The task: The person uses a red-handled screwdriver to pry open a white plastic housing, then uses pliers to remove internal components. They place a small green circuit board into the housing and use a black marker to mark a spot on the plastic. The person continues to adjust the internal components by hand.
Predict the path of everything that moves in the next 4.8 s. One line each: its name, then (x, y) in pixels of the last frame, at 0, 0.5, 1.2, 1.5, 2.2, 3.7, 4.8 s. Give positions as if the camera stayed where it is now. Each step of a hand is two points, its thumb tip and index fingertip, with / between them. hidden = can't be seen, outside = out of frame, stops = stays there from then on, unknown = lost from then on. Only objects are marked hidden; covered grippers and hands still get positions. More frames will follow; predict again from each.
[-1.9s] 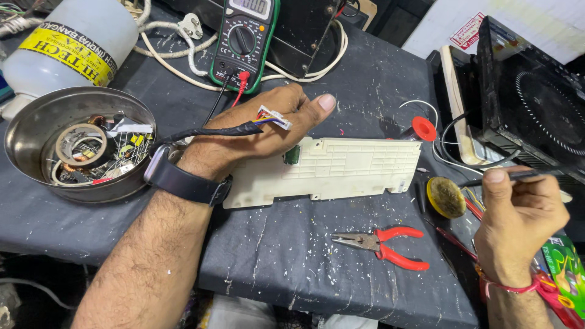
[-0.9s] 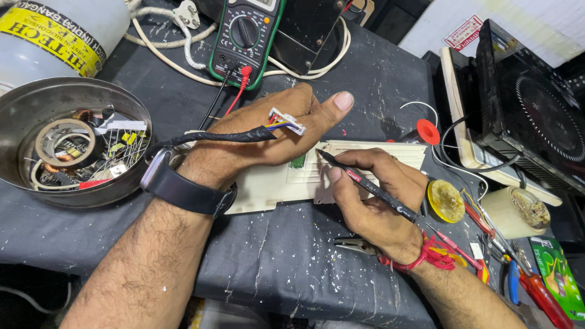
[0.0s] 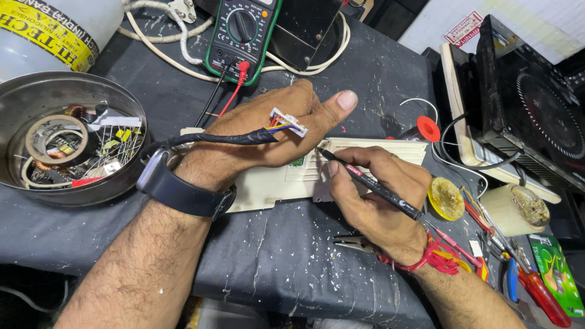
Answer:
black marker pen: (372, 185) (373, 187) (371, 197) (369, 195) (364, 196) (369, 201) (369, 202)
right hand: (334, 167)/(342, 157) (334, 168)/(342, 158) (339, 181)/(344, 169) (337, 180)/(343, 167) (331, 179)/(340, 169) (333, 183)/(342, 172) (333, 188)/(344, 173)

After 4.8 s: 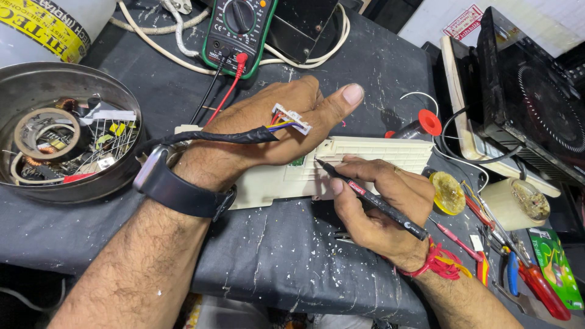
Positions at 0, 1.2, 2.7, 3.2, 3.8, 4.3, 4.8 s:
black marker pen: (373, 198) (379, 191) (377, 187) (517, 252) (505, 258) (484, 236) (484, 236)
white plastic housing with circuit board and cable: (306, 174) (312, 175) (317, 177) (299, 162) (306, 167) (332, 166) (331, 176)
red-handled needle-nose pliers: (350, 239) (350, 239) (350, 239) (350, 239) (350, 239) (350, 239) (401, 244)
left hand: (354, 95)/(299, 130) (360, 97)/(297, 132) (352, 98)/(293, 129) (306, 92)/(290, 106) (311, 103)/(293, 119) (311, 208)/(299, 126) (304, 208)/(287, 151)
right hand: (336, 184)/(347, 168) (342, 176)/(347, 167) (348, 171)/(357, 156) (496, 234)/(504, 210) (472, 262)/(486, 245) (468, 249)/(475, 243) (391, 263)/(383, 247)

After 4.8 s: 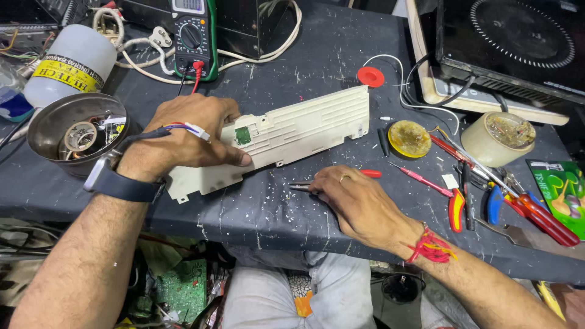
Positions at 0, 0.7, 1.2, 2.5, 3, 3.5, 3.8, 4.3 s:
white plastic housing with circuit board and cable: (270, 140) (273, 209) (284, 212) (290, 205) (282, 205) (285, 207) (287, 205) (292, 206)
red-handled needle-nose pliers: (329, 185) (378, 194) (362, 178) stops
left hand: (246, 166)/(231, 126) (269, 213)/(257, 189) (280, 261)/(249, 201) (289, 275)/(251, 205) (290, 259)/(240, 190) (295, 266)/(245, 194) (280, 270)/(247, 198) (280, 262)/(249, 197)
right hand: (334, 207)/(317, 191) (384, 168)/(392, 154) (283, 187)/(281, 177) (276, 183)/(269, 183) (275, 186)/(270, 184) (269, 185)/(268, 182) (277, 187)/(278, 185) (278, 184)/(277, 182)

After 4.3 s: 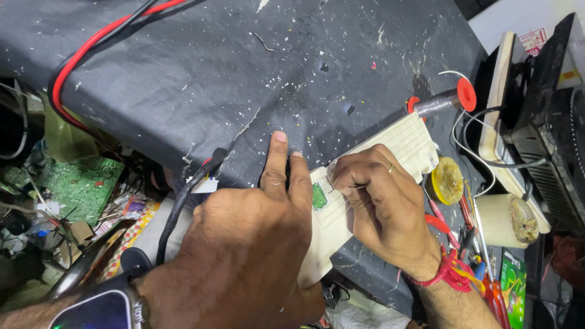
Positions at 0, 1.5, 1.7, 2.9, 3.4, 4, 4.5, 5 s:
white plastic housing with circuit board and cable: (335, 208) (334, 205) (336, 205) (338, 207) (335, 208) (338, 203) (344, 199) (337, 199)
left hand: (284, 269)/(278, 160) (298, 297)/(278, 155) (297, 296)/(277, 157) (296, 296)/(277, 155) (290, 292)/(277, 157) (294, 285)/(279, 156) (302, 280)/(280, 158) (307, 288)/(280, 158)
right hand: (335, 173)/(343, 174) (355, 170)/(343, 162) (343, 174)/(334, 162) (334, 175)/(342, 176) (340, 180)/(344, 176) (356, 185)/(351, 173) (366, 198)/(362, 186) (359, 198)/(358, 191)

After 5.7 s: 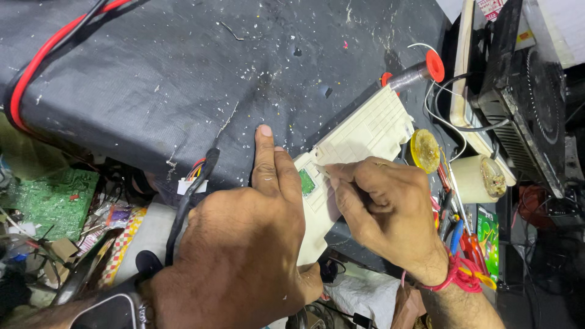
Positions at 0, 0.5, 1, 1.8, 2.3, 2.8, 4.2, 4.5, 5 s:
left hand: (301, 274)/(266, 156) (303, 282)/(265, 157) (303, 268)/(265, 155) (294, 267)/(267, 156) (299, 278)/(261, 156) (309, 275)/(269, 149) (309, 240)/(275, 167) (311, 250)/(275, 155) (321, 272)/(267, 164)
right hand: (341, 185)/(335, 173) (335, 190)/(334, 179) (348, 183)/(341, 171) (322, 205)/(330, 177) (348, 193)/(340, 184) (347, 183)/(339, 173) (330, 201)/(333, 165) (340, 184)/(341, 170) (342, 182)/(343, 180)

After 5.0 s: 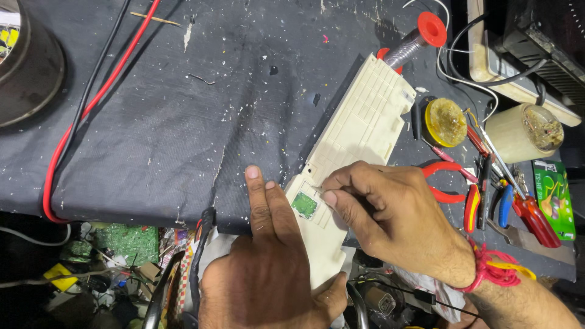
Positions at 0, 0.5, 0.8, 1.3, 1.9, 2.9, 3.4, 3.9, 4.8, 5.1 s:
white plastic housing with circuit board and cable: (323, 193) (324, 192) (325, 194) (324, 202) (323, 209) (323, 200) (325, 207) (319, 205) stops
left hand: (337, 285)/(258, 193) (336, 287)/(258, 193) (336, 286)/(261, 190) (338, 277)/(260, 185) (333, 289)/(260, 186) (330, 287)/(262, 185) (314, 283)/(263, 181) (307, 276)/(262, 178) (306, 283)/(254, 179) (304, 274)/(256, 176)
right hand: (331, 198)/(332, 195) (333, 195)/(334, 192) (334, 197)/(335, 195) (323, 190)/(326, 191) (317, 194)/(323, 207) (338, 205)/(336, 196) (323, 185)/(323, 157) (315, 179)/(315, 175) (316, 182)/(317, 188) (314, 177)/(316, 179)

